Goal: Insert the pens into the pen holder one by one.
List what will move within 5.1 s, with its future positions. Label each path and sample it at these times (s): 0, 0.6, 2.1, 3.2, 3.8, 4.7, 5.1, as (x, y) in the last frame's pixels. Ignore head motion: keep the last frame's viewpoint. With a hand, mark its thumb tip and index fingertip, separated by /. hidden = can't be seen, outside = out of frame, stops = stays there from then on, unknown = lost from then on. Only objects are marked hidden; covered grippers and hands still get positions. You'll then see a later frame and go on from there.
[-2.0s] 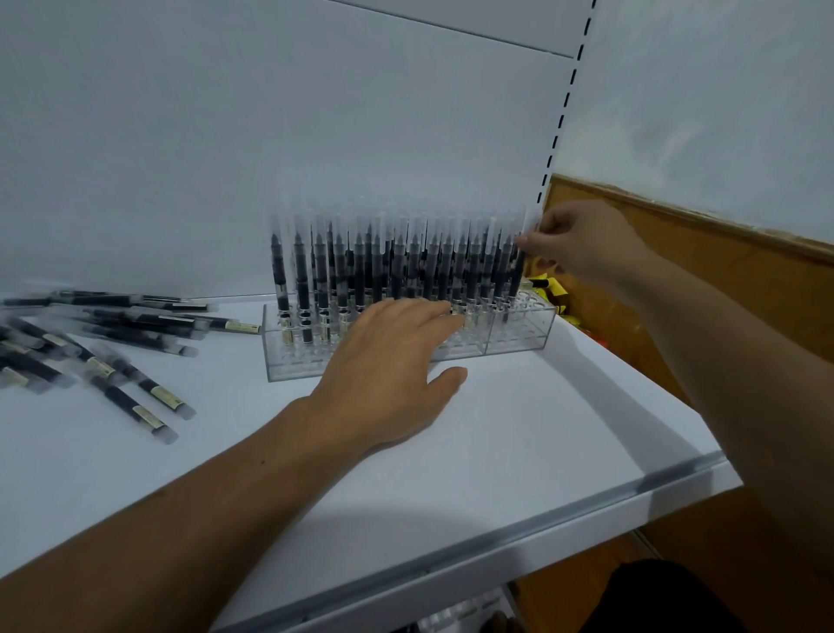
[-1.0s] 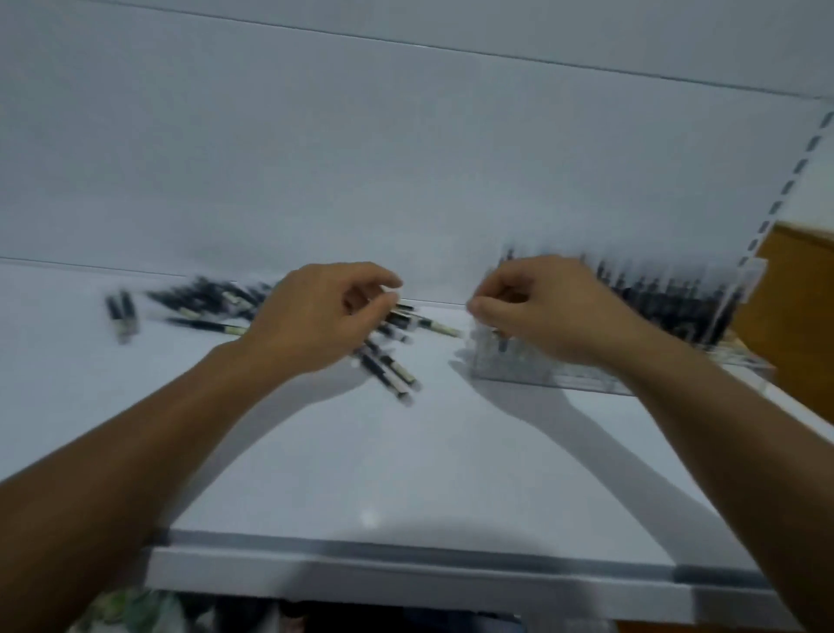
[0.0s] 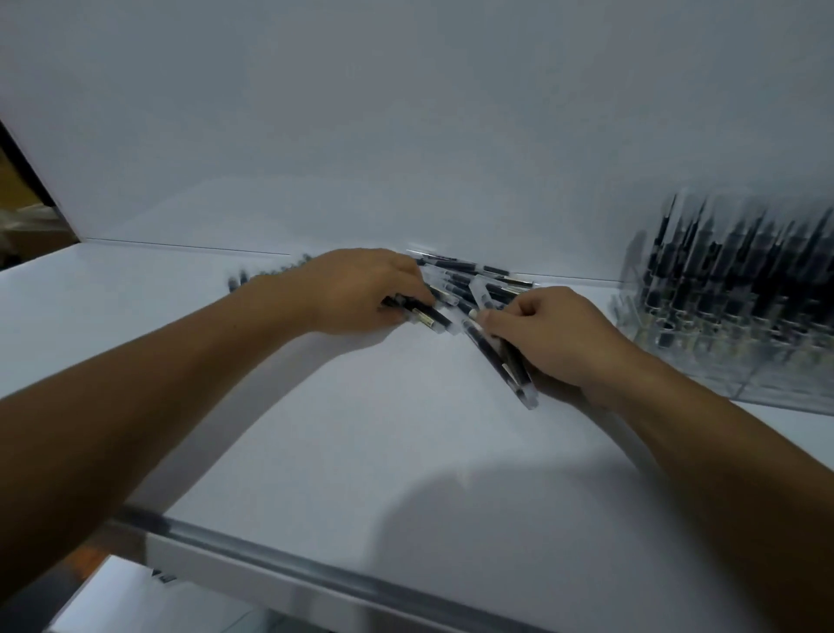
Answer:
black pen with clear cap: (504, 342) (504, 317) outside outside hidden hidden hidden
black pen with clear cap: (420, 309) (433, 312) outside outside outside (759, 193) (725, 218)
black pen with clear cap: (407, 307) (424, 306) outside outside outside (591, 291) (599, 289)
left hand: (408, 314)/(435, 300) (422, 315)/(447, 312) outside outside outside (608, 272)/(631, 258) (627, 285)/(632, 271)
right hand: (476, 307)/(502, 341) (485, 275)/(497, 313) outside outside outside (707, 241)/(745, 218) (687, 245)/(709, 241)

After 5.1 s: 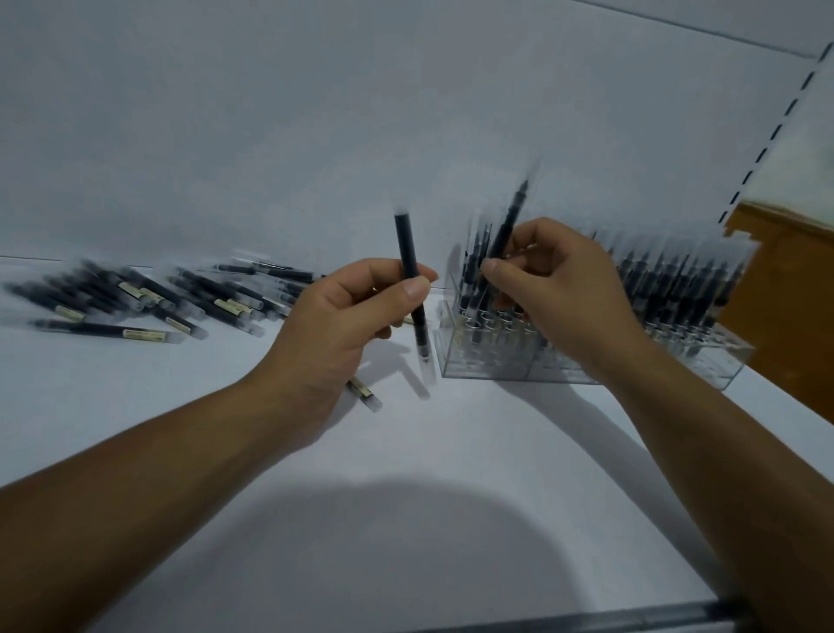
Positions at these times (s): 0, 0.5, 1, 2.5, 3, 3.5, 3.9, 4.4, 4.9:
black pen with clear cap: (506, 235) (475, 294) (475, 311) hidden hidden hidden hidden hidden hidden
black pen with clear cap: (414, 294) (419, 298) (448, 269) (463, 293) hidden hidden hidden hidden hidden
black pen with clear cap: hidden hidden hidden hidden hidden (347, 357) (374, 375) (380, 376) (388, 369)
black pen with clear cap: hidden hidden hidden hidden hidden hidden (308, 335) (325, 351) (325, 364)
black pen with clear cap: (361, 389) (361, 389) (361, 389) (361, 389) (361, 389) (361, 389) (327, 378) (343, 393) (358, 397)
left hand: (436, 289)/(441, 278) (419, 294)/(418, 287) (428, 279)/(434, 265) (298, 315)/(352, 293) (287, 340)/(327, 289) (274, 339)/(328, 310) (293, 343)/(323, 329) (317, 357)/(335, 341) (334, 372)/(354, 362)
right hand: (484, 256)/(497, 253) (465, 294)/(473, 314) (503, 276)/(490, 255) (448, 261)/(447, 273) (361, 319)/(373, 315) (324, 342)/(353, 355) (364, 363)/(367, 376) (365, 358)/(371, 377) (373, 349)/(380, 367)

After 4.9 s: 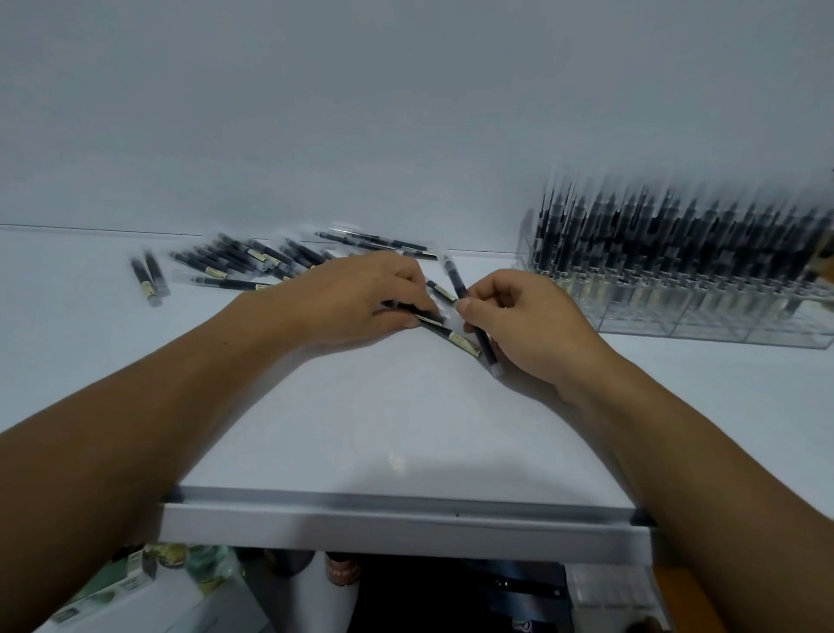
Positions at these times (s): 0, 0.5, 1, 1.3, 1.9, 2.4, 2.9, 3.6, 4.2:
black pen with clear cap: (470, 313) (582, 217) (673, 184) (644, 183) (597, 231) (595, 251) hidden hidden hidden
black pen with clear cap: (414, 311) (474, 241) (604, 200) (586, 275) (585, 283) (582, 279) (587, 293) (642, 197) (608, 240)
black pen with clear cap: (446, 333) (450, 251) (581, 265) (567, 282) (567, 282) (564, 281) (576, 291) (573, 276) (570, 275)
left hand: (422, 317)/(439, 311) (454, 272)/(462, 252) (598, 241)/(606, 221) (584, 302)/(596, 281) (591, 302)/(594, 289) (585, 296)/(588, 284) (595, 298)/(602, 296) (587, 268)/(588, 259) (580, 264)/(584, 255)
right hand: (457, 296)/(463, 311) (574, 214)/(576, 217) (671, 169)/(683, 165) (637, 176)/(647, 174) (587, 228)/(597, 230) (581, 245)/(594, 253) (613, 260)/(597, 235) (620, 211)/(625, 209) (602, 236)/(619, 264)

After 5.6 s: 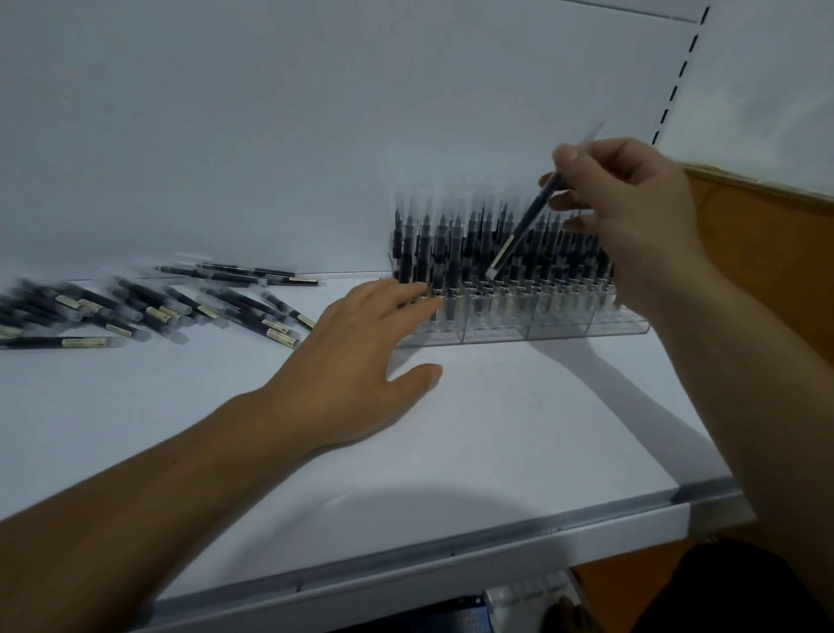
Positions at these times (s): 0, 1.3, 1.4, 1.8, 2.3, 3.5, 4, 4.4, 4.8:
black pen with clear cap: (541, 202) (483, 260) hidden hidden hidden hidden hidden hidden hidden
black pen with clear cap: hidden hidden hidden hidden (255, 312) (273, 304) (269, 272) (267, 232) (491, 174)
black pen with clear cap: hidden hidden hidden hidden hidden (230, 318) (224, 293) (229, 239) (407, 207)
black pen with clear cap: hidden hidden hidden hidden hidden (216, 322) (205, 297) (214, 259) (393, 233)
left hand: (442, 365)/(439, 292) (404, 319)/(410, 273) (366, 296)/(370, 267) (194, 309)/(196, 275) (237, 315)/(257, 309) (225, 346)/(210, 305) (197, 319)/(212, 313) (228, 274)/(240, 264) (407, 255)/(414, 238)
right hand: (565, 146)/(563, 161) (473, 243)/(487, 256) (450, 249)/(459, 265) (259, 309)/(277, 304) (255, 323)/(272, 332) (266, 298)/(269, 305) (260, 273)/(263, 276) (258, 236)/(259, 219) (490, 149)/(487, 160)

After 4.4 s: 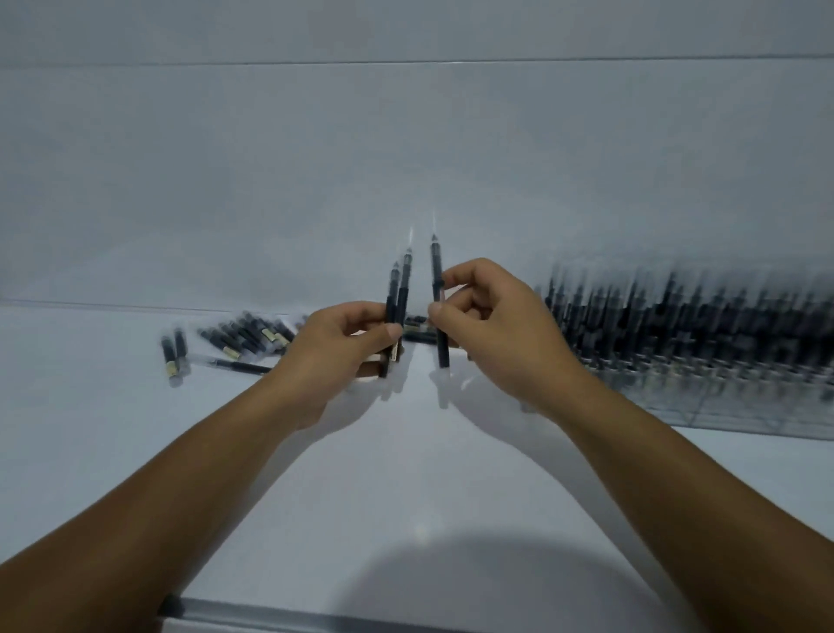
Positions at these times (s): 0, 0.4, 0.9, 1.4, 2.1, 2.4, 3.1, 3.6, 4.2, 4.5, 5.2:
black pen with clear cap: (439, 298) (676, 255) (685, 279) (663, 323) hidden hidden hidden hidden hidden hidden hidden
black pen with clear cap: (403, 298) (574, 282) (649, 352) (651, 360) (661, 361) (709, 304) (723, 286) (691, 336) hidden hidden hidden
black pen with clear cap: (390, 313) (557, 306) (631, 364) (632, 371) (638, 372) (632, 368) (641, 373) (643, 374) (707, 322) (769, 292) (709, 338)
left hand: (399, 327)/(408, 319) (570, 329)/(578, 311) (649, 398)/(656, 379) (651, 407)/(653, 388) (651, 410)/(659, 391) (651, 399)/(653, 379) (655, 409)/(658, 388) (656, 408)/(659, 386) (681, 394)/(681, 356) (680, 461)/(661, 367) (678, 464)/(671, 377)
right hand: (432, 300)/(435, 286) (676, 231)/(672, 241) (681, 265)/(692, 258) (657, 310)/(674, 308) (658, 366)/(661, 360) (706, 304)/(703, 304) (714, 279)/(723, 279) (685, 335)/(692, 334) (721, 302)/(719, 304) (783, 266)/(798, 271) (699, 320)/(718, 326)

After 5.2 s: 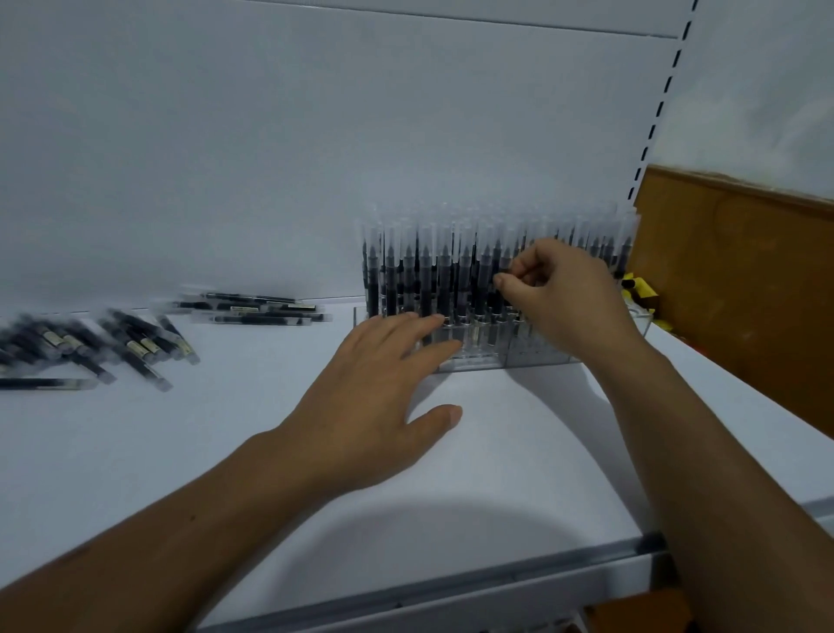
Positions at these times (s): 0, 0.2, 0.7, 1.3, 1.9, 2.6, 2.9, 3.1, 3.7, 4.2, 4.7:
black pen with clear cap: hidden hidden hidden (193, 316) (207, 304) (253, 276) (247, 270) (245, 267) (256, 248) (249, 209) (383, 234)
black pen with clear cap: hidden hidden hidden hidden (199, 308) (220, 307) (227, 347) (229, 355) (264, 342) (208, 289) (303, 203)
black pen with clear cap: hidden hidden hidden hidden (265, 372) (265, 372) (265, 372) (268, 370) (307, 361) (238, 294) (312, 309)
left hand: (466, 404)/(466, 326) (461, 400)/(467, 340) (210, 309)/(214, 299) (168, 321)/(162, 308) (186, 328)/(202, 300) (205, 326)/(219, 299) (214, 340)/(236, 331) (229, 347)/(255, 338) (255, 337)/(280, 333) (217, 293)/(229, 280) (322, 278)/(336, 254)
right hand: (494, 272)/(508, 275) (487, 281)/(508, 285) (243, 325)/(242, 326) (186, 324)/(218, 342) (212, 317)/(209, 322) (251, 304)/(241, 293) (245, 296)/(246, 285) (246, 293)/(244, 282) (262, 279)/(252, 267) (245, 227)/(244, 215) (375, 228)/(372, 248)

